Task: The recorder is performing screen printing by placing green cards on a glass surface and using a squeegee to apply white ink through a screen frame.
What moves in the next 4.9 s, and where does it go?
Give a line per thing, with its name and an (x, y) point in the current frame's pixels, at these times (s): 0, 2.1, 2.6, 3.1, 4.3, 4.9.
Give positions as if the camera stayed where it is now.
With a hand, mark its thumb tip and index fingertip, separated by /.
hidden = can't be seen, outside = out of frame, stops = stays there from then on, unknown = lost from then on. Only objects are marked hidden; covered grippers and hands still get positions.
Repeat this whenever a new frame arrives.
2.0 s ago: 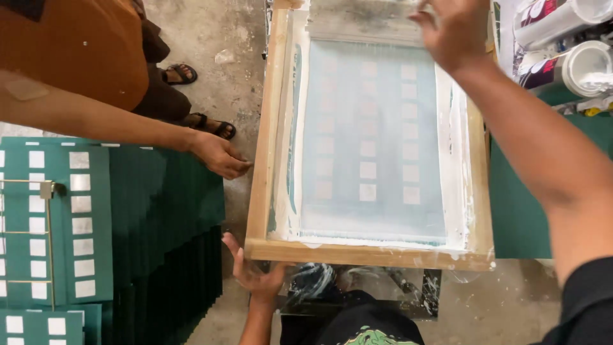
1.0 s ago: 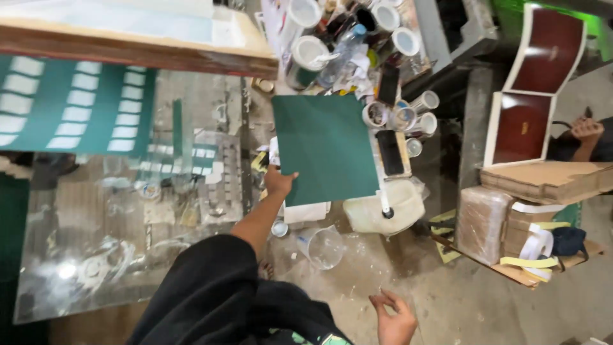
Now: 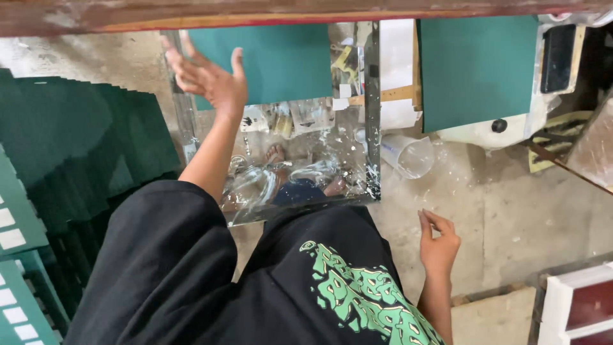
wooden screen printing frame: (306, 11) outside outside outside outside outside
left hand: (227, 49)/(176, 44) (209, 89)/(119, 49) (246, 120)/(204, 97) (244, 116)/(207, 100) (241, 114)/(202, 101) (241, 124)/(204, 109)

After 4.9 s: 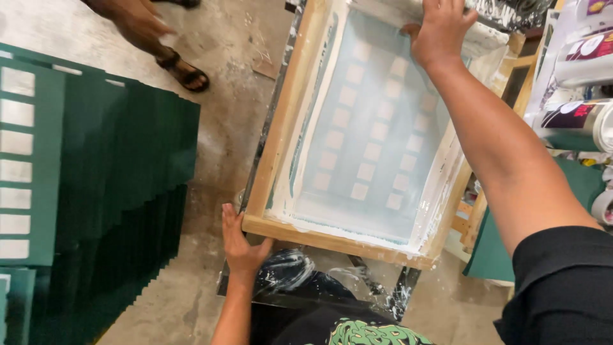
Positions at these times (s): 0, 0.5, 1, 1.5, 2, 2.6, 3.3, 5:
wooden screen printing frame: (378, 129) (405, 253) (384, 212) stops
green card: hidden hidden (524, 260) (516, 225) (441, 246) (331, 223) (330, 232) (348, 192)
green card: hidden hidden hidden hidden hidden (505, 255) (514, 241) (531, 205)
left hand: (270, 227)/(240, 210) (276, 290)/(189, 285) (435, 206)/(422, 190) (434, 200)/(423, 199) (346, 196)/(346, 190) (278, 167)/(262, 168) (329, 175)/(322, 158) (111, 121)/(78, 72)
right hand: (412, 21)/outside (586, 102)/outside outside outside (429, 330)/(433, 327) (391, 203)/(409, 200) (563, 273)/(572, 274) (602, 330)/(612, 328)

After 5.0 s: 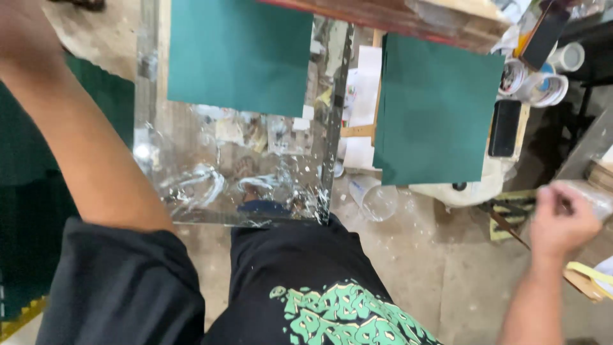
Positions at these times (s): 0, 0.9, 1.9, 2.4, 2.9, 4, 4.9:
wooden screen printing frame: (412, 19) (295, 42) (289, 57) (287, 57) (285, 21) outside (255, 27)
ink-covered squeegee: hidden outside (298, 103) (294, 81) hidden hidden hidden
green card: (439, 110) (439, 110) (439, 110) (439, 110) (439, 110) (439, 110) (397, 127)
left hand: outside (210, 137)/(174, 110) (217, 136)/(170, 111) (214, 136)/(171, 115) (200, 134)/(161, 110) (68, 7)/outside (351, 151)/(340, 145)
right hand: (541, 196)/(548, 191) outside (295, 105)/(292, 89) (280, 97)/(284, 77) unknown

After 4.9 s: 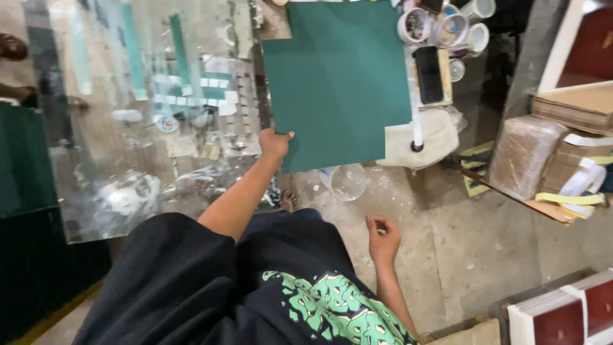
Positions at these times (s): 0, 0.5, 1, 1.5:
wooden screen printing frame: (110, 17) (138, 42) stops
green card: (328, 101) (107, 66) (118, 113) (111, 94)
left hand: (292, 135)/(282, 132) (73, 80)/(55, 66) (214, 118)/(204, 76) (212, 119)/(208, 57)
right hand: (369, 219)/(371, 220) (297, 202)/(300, 194) (291, 242)/(297, 231) (304, 237)/(311, 228)

